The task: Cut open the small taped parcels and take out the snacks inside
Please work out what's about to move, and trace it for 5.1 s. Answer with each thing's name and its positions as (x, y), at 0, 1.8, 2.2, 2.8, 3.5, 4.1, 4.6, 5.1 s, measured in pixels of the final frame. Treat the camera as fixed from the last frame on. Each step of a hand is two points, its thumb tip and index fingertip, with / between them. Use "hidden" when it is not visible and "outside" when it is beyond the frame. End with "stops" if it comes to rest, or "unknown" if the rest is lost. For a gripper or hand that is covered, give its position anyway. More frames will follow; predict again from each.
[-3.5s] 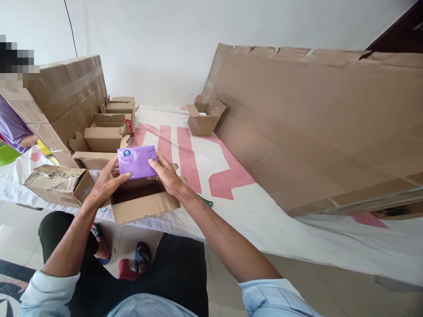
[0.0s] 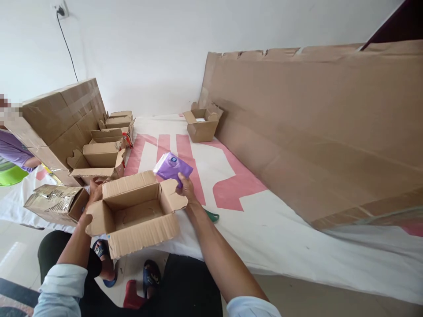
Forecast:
purple packet: (174, 168) (155, 171) (151, 171) (124, 165) (116, 154) (119, 155) (119, 155) hidden
empty open cardboard box: (135, 214) (138, 210) (138, 210) (138, 210) (138, 210) (138, 210) (137, 193) (105, 160)
left hand: (114, 177)/(102, 175) (120, 166)/(120, 163) (133, 174)/(136, 168) (120, 171)/(122, 163) (115, 159)/(112, 150) (123, 169)/(121, 168) (128, 206)/(132, 207) (96, 167)/(98, 166)
right hand: (177, 171)/(177, 175) (160, 182)/(164, 176) unknown

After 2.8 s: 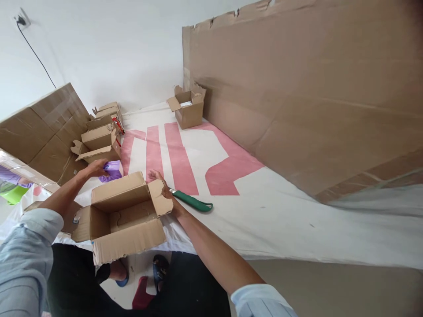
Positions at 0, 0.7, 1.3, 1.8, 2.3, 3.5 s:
purple packet: (112, 170) (105, 159) (101, 162) (101, 162) hidden hidden
empty open cardboard box: (123, 217) (123, 217) (123, 217) (124, 198) (91, 168) (86, 176)
left hand: (110, 176)/(111, 168) (104, 164)/(101, 156) (105, 176)/(104, 175) (117, 212)/(121, 212) (84, 177)/(86, 176) (102, 236)/(101, 241)
right hand: (144, 182)/(149, 174) (142, 182)/(147, 176) (147, 184)/(148, 178) (148, 185)/(151, 182) (148, 180)/(149, 177) (151, 187)/(153, 185)

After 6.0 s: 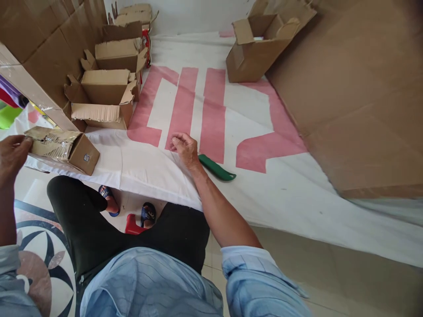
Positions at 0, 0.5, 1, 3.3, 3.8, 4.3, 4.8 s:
small taped cardboard parcel: (63, 149) (59, 149) (111, 152) (135, 152) (132, 153) (129, 153) (137, 160)
green-handled knife: (216, 168) (216, 168) (216, 168) (222, 152) (205, 140) (217, 147) (150, 162)
left hand: (32, 140)/(27, 138) (30, 141)/(24, 137) (86, 154)/(82, 148) (113, 158)/(110, 142) unknown
right hand: (172, 137)/(171, 137) (172, 136)/(170, 140) (171, 135)/(168, 137) (216, 155)/(212, 152) (200, 150)/(202, 144) (208, 149)/(205, 149) (156, 164)/(148, 158)

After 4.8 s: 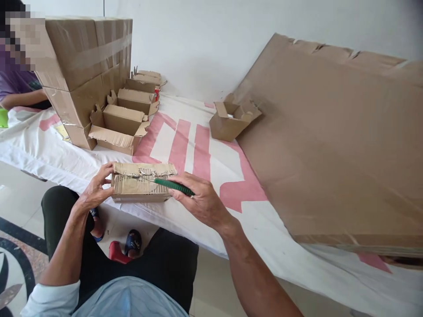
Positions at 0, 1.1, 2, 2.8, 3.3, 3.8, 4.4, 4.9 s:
green-handled knife: (172, 185) (147, 181) hidden (161, 179) (182, 173) (159, 175) (168, 171) (221, 164)
left hand: (120, 188)/(123, 172) (118, 192)/(124, 174) (118, 191)/(125, 175) (119, 191)/(129, 178) (121, 190)/(132, 175) stops
right hand: (170, 188)/(163, 181) (147, 184)/(138, 180) unknown

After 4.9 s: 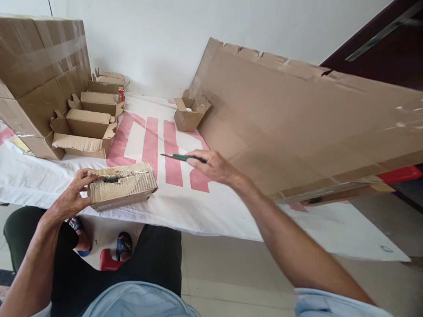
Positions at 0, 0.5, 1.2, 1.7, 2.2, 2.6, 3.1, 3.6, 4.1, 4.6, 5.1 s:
green-handled knife: (183, 158) (169, 184) (141, 180) (130, 175) (179, 160) (173, 185) (188, 193) stops
left hand: (98, 195)/(104, 181) (104, 194)/(103, 183) (98, 198)/(105, 185) (96, 199)/(106, 185) (99, 196)/(104, 176) (109, 198)/(106, 172) (108, 206)/(98, 163) (101, 205)/(96, 165) (99, 205)/(96, 168) (101, 205)/(102, 169) (102, 207)/(107, 176)
right hand: (186, 161)/(182, 165) (170, 187)/(168, 186) (147, 180)/(139, 182) (137, 174)/(136, 177) (179, 162)/(178, 167) (173, 188)/(171, 186) (142, 193)/(147, 168) (135, 199)/(141, 169) (122, 162)/(117, 164) (116, 166)/(130, 169) (132, 166)/(129, 162)

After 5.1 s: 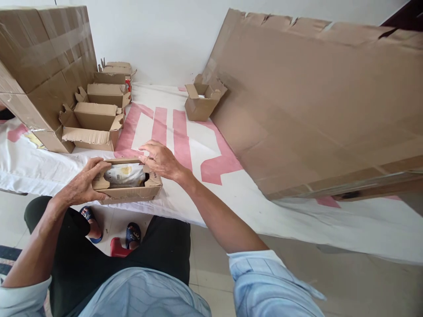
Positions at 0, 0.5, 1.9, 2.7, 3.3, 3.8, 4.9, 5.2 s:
white snack pouch with yellow print: (125, 174) (125, 174) (125, 174) (125, 174) (125, 174) (120, 177) (116, 183) (115, 184)
left hand: (110, 197)/(114, 168) (109, 198)/(109, 184) (109, 194)/(107, 181) (97, 186)/(89, 167) (110, 200)/(101, 161) (116, 199)/(104, 161) stops
right hand: (139, 158)/(136, 153) (147, 179)/(141, 157) (136, 183)/(145, 183) (158, 177)/(160, 173) (159, 178)/(160, 175) (142, 177)/(140, 176) (134, 180)/(135, 181) (132, 176)/(138, 183)

